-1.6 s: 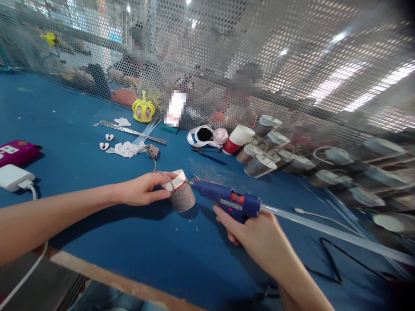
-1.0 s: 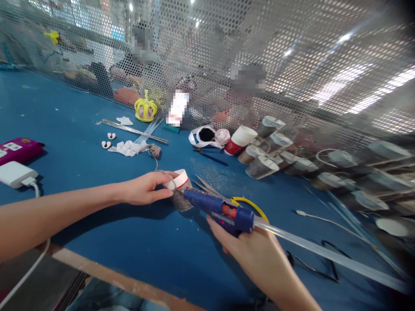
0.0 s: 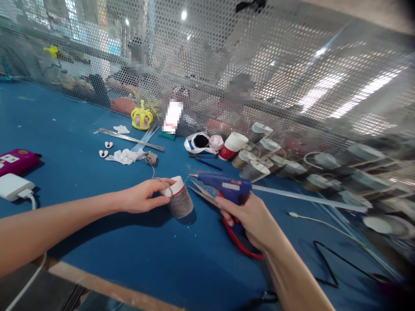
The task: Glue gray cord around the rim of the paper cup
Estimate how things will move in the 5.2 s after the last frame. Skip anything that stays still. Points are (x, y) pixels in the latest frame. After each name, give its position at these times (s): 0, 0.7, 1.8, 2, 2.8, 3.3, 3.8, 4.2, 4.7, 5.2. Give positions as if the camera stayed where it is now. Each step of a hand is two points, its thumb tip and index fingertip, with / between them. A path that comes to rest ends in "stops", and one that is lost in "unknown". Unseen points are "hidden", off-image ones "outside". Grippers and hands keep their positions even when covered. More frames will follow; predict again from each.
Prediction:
cord-wrapped paper cup: (180, 199) (181, 198) (185, 205) (185, 208) (188, 213) (185, 209) (177, 203) (175, 205) (183, 216) (184, 205)
blue hot glue gun: (228, 187) (205, 170) (215, 181) stops
gray cord: (153, 168) (153, 168) (172, 168) (172, 171) (167, 177) (167, 176) (162, 175) (161, 174) (162, 171) (154, 170)
left hand: (170, 199)/(170, 203) (171, 200)/(169, 204) (177, 202)/(189, 194) (177, 205)/(183, 209) (175, 213)/(186, 213) (175, 223)/(182, 208) (180, 214)/(180, 213) (176, 211)/(179, 213) (178, 215)/(177, 219) (177, 204)/(176, 210)
right hand: (215, 196)/(220, 200) (200, 171)/(205, 174) (205, 175)/(204, 179) (203, 177)/(203, 181) (196, 186)/(194, 194) (197, 187)/(197, 195) (187, 193)/(187, 198) (183, 195)/(183, 199) (179, 183)/(177, 183) (206, 162)/(203, 166)

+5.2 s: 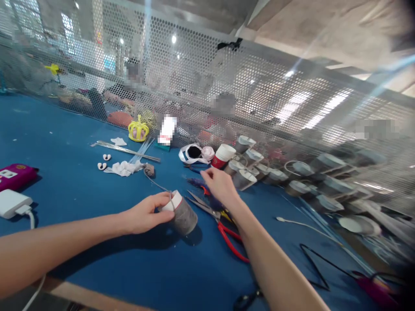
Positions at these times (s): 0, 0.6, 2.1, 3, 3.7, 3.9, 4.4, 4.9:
cord-wrapped paper cup: (182, 214) (178, 206) stops
blue hot glue gun: (202, 186) (221, 180) (214, 221) (219, 216) (220, 215) (219, 214) (216, 222) (217, 216)
left hand: (176, 213)/(175, 219) (172, 208)/(170, 214) (171, 205)/(169, 213) (169, 208)/(170, 213) (169, 210)/(176, 212) stops
right hand: (200, 172)/(197, 176) (214, 189)/(217, 190) (205, 225)/(208, 231) (211, 220)/(208, 229) (209, 220)/(214, 234) (210, 221)/(213, 235) (208, 229)/(207, 234) unknown

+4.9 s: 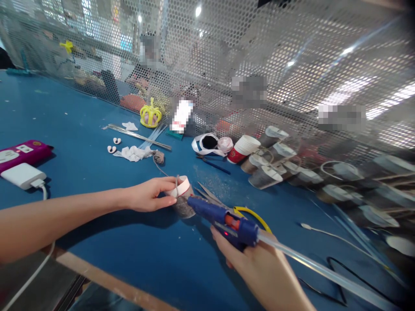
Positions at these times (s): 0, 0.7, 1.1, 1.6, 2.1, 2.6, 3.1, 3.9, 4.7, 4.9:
cord-wrapped paper cup: (184, 197) (185, 199) (185, 198) (185, 199) (185, 199) (185, 198) (185, 199) (185, 198) (188, 202) (191, 209)
blue hot glue gun: (231, 214) (234, 206) (233, 219) (236, 208) (236, 217) (236, 211) (236, 197) (220, 180) (224, 186) (225, 187)
gray cord: (160, 169) (160, 169) (160, 169) (160, 169) (160, 169) (160, 169) (160, 169) (160, 169) (177, 165) (178, 167)

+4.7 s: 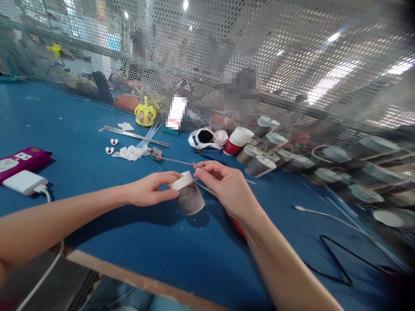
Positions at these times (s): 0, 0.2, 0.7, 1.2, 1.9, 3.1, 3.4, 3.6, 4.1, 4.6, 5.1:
cord-wrapped paper cup: (189, 194) (192, 200) (193, 203) (194, 207) (189, 202) (184, 201) (184, 202) (188, 204) (192, 203) (187, 196) (186, 193)
blue hot glue gun: (221, 176) (222, 178) (222, 178) (222, 178) (222, 178) (222, 178) (222, 178) (222, 178) (222, 178) (225, 168) (236, 197)
gray cord: (175, 161) (177, 163) (178, 166) (176, 169) (173, 170) (170, 169) (169, 170) (169, 170) (159, 166) stops
left hand: (179, 193)/(185, 196) (182, 198)/(185, 202) (181, 201)/(183, 206) (182, 205)/(188, 209) (185, 208)/(188, 199) (185, 201)/(185, 204) (184, 202)/(186, 203) (184, 203)/(184, 205) (183, 202)/(180, 206) (180, 196)/(177, 200) (179, 192)/(176, 196)
right hand: (195, 171)/(196, 176) (199, 175)/(200, 179) (204, 181)/(206, 187) (201, 180)/(200, 185) (198, 183)/(197, 188) (192, 187)/(193, 192) (191, 187)/(192, 192) (192, 184)/(192, 189) (222, 161)/(219, 166) (223, 176)/(225, 173) (217, 204)/(220, 216)

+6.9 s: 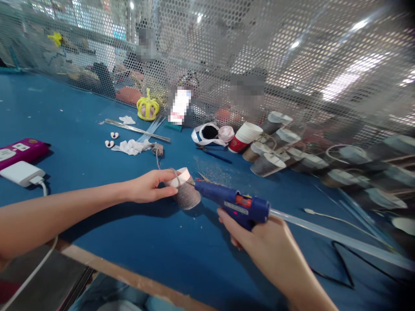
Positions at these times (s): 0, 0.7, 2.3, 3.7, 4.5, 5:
blue hot glue gun: (239, 203) (241, 198) (238, 206) (234, 208) (236, 191) (241, 200)
right hand: (225, 209)/(218, 217) (223, 207)/(238, 230) (221, 210)/(226, 224) (215, 215)/(228, 234) (218, 199)/(231, 221) (221, 207)/(233, 227)

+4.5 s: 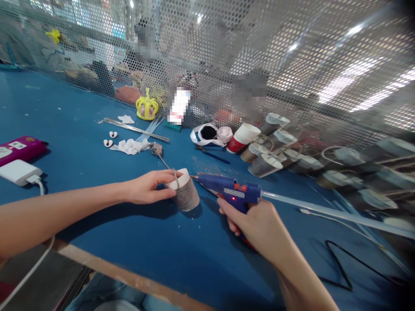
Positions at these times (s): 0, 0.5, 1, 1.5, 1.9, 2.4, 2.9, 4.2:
cord-wrapped paper cup: (185, 191) (185, 191) (186, 191) (186, 191) (187, 191) (187, 193) (191, 199) (184, 203)
blue hot glue gun: (234, 191) (239, 200) (234, 189) (229, 163) (208, 166) stops
gray cord: (163, 161) (163, 161) (163, 161) (163, 161) (163, 161) (172, 154) (178, 161) (173, 164)
left hand: (177, 192)/(175, 197) (176, 192)/(178, 195) (176, 192)/(176, 196) (175, 192)/(178, 194) (176, 196)/(185, 195) (178, 195)/(186, 193) (178, 198)/(180, 202) (185, 207)/(182, 204)
right hand: (216, 199)/(229, 221) (219, 207)/(231, 227) (216, 198)/(225, 214) (225, 169)/(227, 178) (213, 163)/(215, 167) (188, 166)/(189, 174) (204, 174)/(206, 178) (193, 185)/(194, 193)

